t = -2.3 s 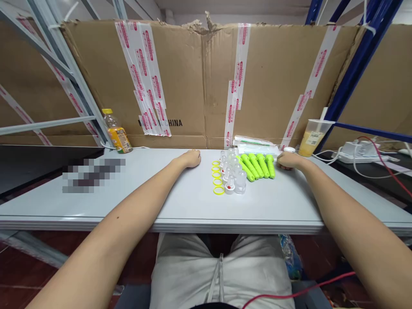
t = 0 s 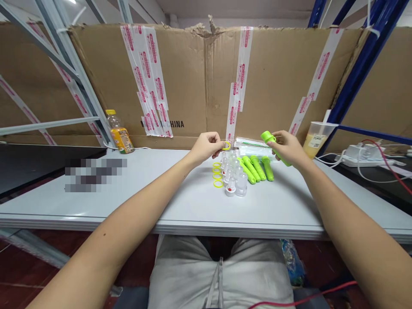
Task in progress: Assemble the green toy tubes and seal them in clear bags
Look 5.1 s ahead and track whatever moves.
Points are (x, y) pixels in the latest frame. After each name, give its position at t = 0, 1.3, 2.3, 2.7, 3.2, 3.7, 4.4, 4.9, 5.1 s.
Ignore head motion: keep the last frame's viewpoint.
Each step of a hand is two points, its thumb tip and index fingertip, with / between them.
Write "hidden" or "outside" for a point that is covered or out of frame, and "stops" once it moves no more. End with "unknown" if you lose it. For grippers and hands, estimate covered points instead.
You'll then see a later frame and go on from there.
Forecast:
green toy tube: (277, 148) (252, 153) (255, 154) (253, 158) (253, 154) (271, 139) (252, 155) (252, 155) (253, 151)
yellow ring: (226, 146) (244, 149) (247, 153) (248, 158) (247, 153) (235, 144) (241, 149) (246, 152) (245, 151)
left hand: (230, 144)/(218, 146) (243, 155)/(249, 148) (244, 154)/(246, 149) (243, 157)/(247, 157) (244, 154)/(245, 152) (230, 145)/(235, 139) (242, 154)/(253, 157) (238, 157)/(246, 153) (238, 156)/(242, 151)
right hand: (265, 143)/(270, 139) (247, 146)/(257, 158) (251, 146)/(263, 163) (247, 148)/(265, 163) (248, 140)/(261, 162) (275, 120)/(274, 145) (247, 147)/(256, 163) (253, 145)/(261, 158) (254, 141)/(259, 155)

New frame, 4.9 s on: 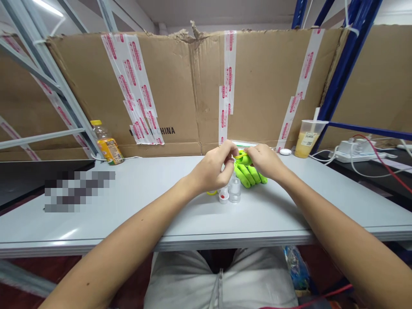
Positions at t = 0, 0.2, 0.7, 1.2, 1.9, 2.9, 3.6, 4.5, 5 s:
green toy tube: (245, 159) (245, 155) (250, 153) (255, 153) (248, 157) (248, 156) (239, 158) (250, 160) (248, 161)
yellow ring: (239, 156) (238, 155) (240, 151) (248, 150) (240, 147) (241, 141) hidden (243, 152) (241, 155)
left hand: (230, 163)/(237, 159) (230, 162)/(232, 156) (232, 165)/(232, 158) (233, 168)/(236, 161) (238, 153)/(239, 150) (225, 143)/(225, 131) (245, 166)/(252, 151) (242, 159)/(244, 146) (244, 162)/(247, 151)
right hand: (245, 149)/(254, 162) (246, 145)/(252, 158) (247, 140)/(249, 153) (248, 141)/(251, 154) (244, 133)/(242, 158) (244, 136)/(241, 152) (238, 155)/(245, 170) (244, 147)/(245, 165) (245, 155)/(246, 165)

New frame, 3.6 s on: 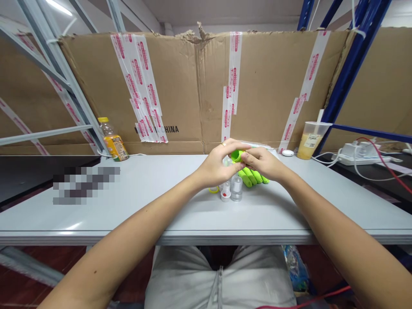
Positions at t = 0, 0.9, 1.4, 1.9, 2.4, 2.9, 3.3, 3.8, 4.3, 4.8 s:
green toy tube: (241, 157) (252, 160) (250, 160) (244, 153) (243, 151) (243, 152) (243, 153) (247, 149) (243, 152) (242, 151)
yellow ring: hidden (245, 152) (243, 154) (240, 145) (238, 143) (236, 144) (236, 145) (242, 141) (236, 145) (236, 144)
left hand: (247, 165)/(254, 150) (244, 158)/(246, 145) (246, 161)/(249, 151) (232, 147)/(234, 141) (230, 145)/(229, 147) (230, 148)/(228, 151) (227, 148)/(228, 151) (233, 150)/(242, 143) (226, 146)/(229, 149) (226, 145)/(228, 151)
right hand: (240, 154)/(247, 169) (247, 147)/(247, 165) (247, 155)/(248, 164) (237, 155)/(236, 151) (235, 154)/(237, 147) (235, 155)/(236, 149) (234, 156)/(237, 148) (238, 153)/(244, 142) (237, 155)/(239, 146) (235, 154)/(238, 146)

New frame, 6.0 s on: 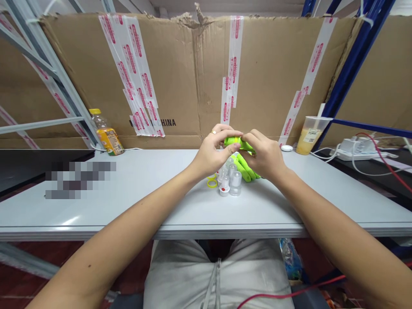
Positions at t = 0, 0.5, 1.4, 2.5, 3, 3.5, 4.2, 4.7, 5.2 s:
green toy tube: (243, 145) (243, 143) (241, 145) (242, 139) (242, 141) (241, 140) (251, 152) (254, 157) (260, 150)
yellow ring: (234, 142) (235, 142) (235, 145) (235, 139) (236, 137) (238, 138) (240, 140) (242, 146) (253, 137)
left hand: (242, 145)/(244, 137) (239, 146)/(240, 137) (236, 144)/(235, 143) (239, 144)/(236, 133) (241, 143)/(239, 130) (243, 150)/(239, 137) (241, 148)/(241, 127) (244, 155)/(237, 141) (239, 173)/(229, 166)
right hand: (241, 148)/(240, 146) (244, 149)/(240, 143) (249, 143)/(241, 143) (242, 140)/(239, 135) (240, 148)/(234, 131) (240, 144)/(245, 156) (248, 140)/(241, 139) (244, 148)/(240, 155) (254, 136)/(251, 141)

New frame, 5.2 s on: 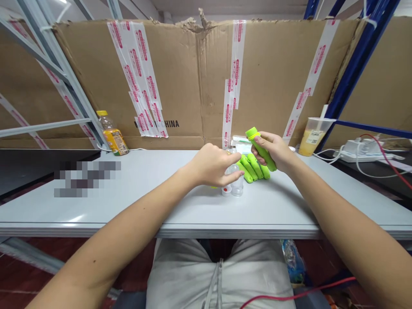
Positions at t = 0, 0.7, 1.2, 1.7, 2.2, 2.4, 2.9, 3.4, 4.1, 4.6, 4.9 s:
green toy tube: (262, 150) (259, 156) (254, 159) (263, 150) (262, 151) (261, 152) (256, 154) (252, 157) stops
yellow ring: (255, 137) (248, 145) (244, 152) (258, 136) (257, 136) (256, 137) (249, 147) (246, 153) (245, 152) (245, 151) (242, 154)
white insert with red button: (227, 188) (232, 147) (232, 144) (251, 120) (252, 120) (250, 121) (238, 138) (235, 147) stops
clear plastic cap: (238, 186) (238, 186) (238, 186) (238, 186) (239, 187) (241, 188) (220, 134) (224, 141) (224, 143) (226, 142) (224, 145)
left hand: (241, 173)/(231, 167) (224, 139)/(220, 142) (229, 137)/(224, 139) (235, 158)/(233, 154) (244, 186)/(240, 181) (246, 191)/(244, 183) (211, 125)/(208, 128) (233, 144)/(230, 139) (236, 149)/(231, 145) (234, 147)/(227, 146) (230, 139)/(225, 146)
right hand: (255, 136)/(253, 142) (249, 148)/(243, 148) (244, 157)/(238, 155) (257, 139)/(256, 140) (256, 137)/(252, 136) (255, 138)/(251, 137) (247, 151)/(242, 150) (241, 159)/(234, 145) (241, 159)/(235, 142) (242, 159)/(234, 140) (240, 160)/(231, 141)

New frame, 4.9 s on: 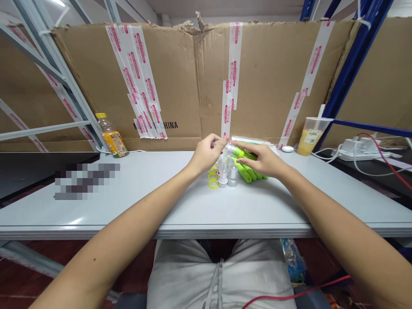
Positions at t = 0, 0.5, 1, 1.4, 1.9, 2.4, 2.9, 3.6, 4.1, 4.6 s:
green toy tube: (248, 157) (248, 156) (248, 156) (239, 157) (241, 151) (245, 157) (243, 133) (239, 131) (231, 142) (204, 127)
yellow ring: (241, 154) (241, 153) (241, 153) (231, 159) (230, 152) (238, 159) (225, 145) (226, 135) (229, 142) (193, 133)
white insert with red button: (232, 149) (231, 148) (231, 149) (223, 159) hidden hidden hidden hidden hidden hidden
clear plastic cap: (223, 146) (222, 144) (223, 148) (221, 159) hidden hidden hidden hidden hidden hidden
left hand: (228, 140)/(223, 147) (230, 140)/(225, 144) (232, 151)/(228, 147) (232, 168)/(228, 166) (226, 159)/(223, 157) (230, 166)/(227, 164) (230, 161)/(218, 155) (222, 145)/(218, 145) (218, 143)/(221, 140) (201, 140)/(192, 133)
right hand: (238, 161)/(229, 142) (240, 159)/(230, 140) (239, 161)/(233, 141) (236, 157)/(231, 152) (233, 159)/(231, 147) (245, 157)/(243, 156) (232, 137)/(229, 142) (233, 134)/(231, 130) (234, 146)/(235, 145) (242, 130)/(243, 126)

